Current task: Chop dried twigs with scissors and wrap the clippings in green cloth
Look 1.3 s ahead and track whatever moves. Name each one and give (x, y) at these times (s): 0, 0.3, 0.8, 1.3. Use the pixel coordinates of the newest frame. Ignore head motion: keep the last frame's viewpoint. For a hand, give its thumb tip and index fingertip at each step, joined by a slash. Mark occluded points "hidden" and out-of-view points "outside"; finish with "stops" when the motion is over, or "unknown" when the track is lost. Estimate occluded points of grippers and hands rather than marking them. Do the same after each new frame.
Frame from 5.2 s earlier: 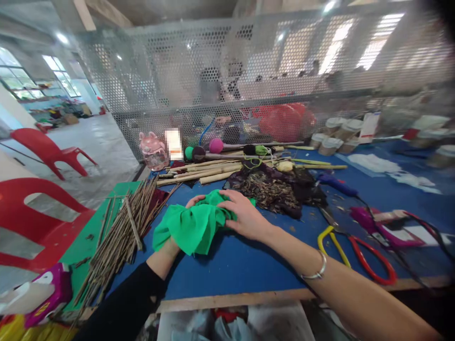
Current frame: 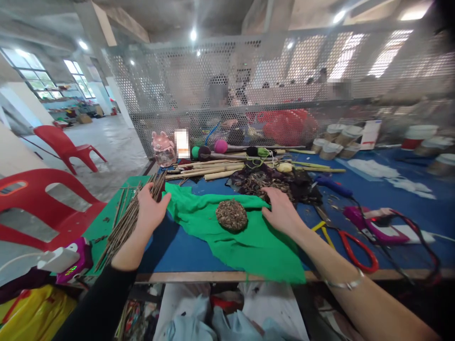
left hand: (169, 196)/(157, 185) (198, 244)/(202, 227) (199, 220)/(203, 219) (195, 229)/(197, 226)
right hand: (266, 207)/(261, 194) (245, 273)/(243, 254) (248, 250)/(248, 238) (260, 236)/(261, 239)

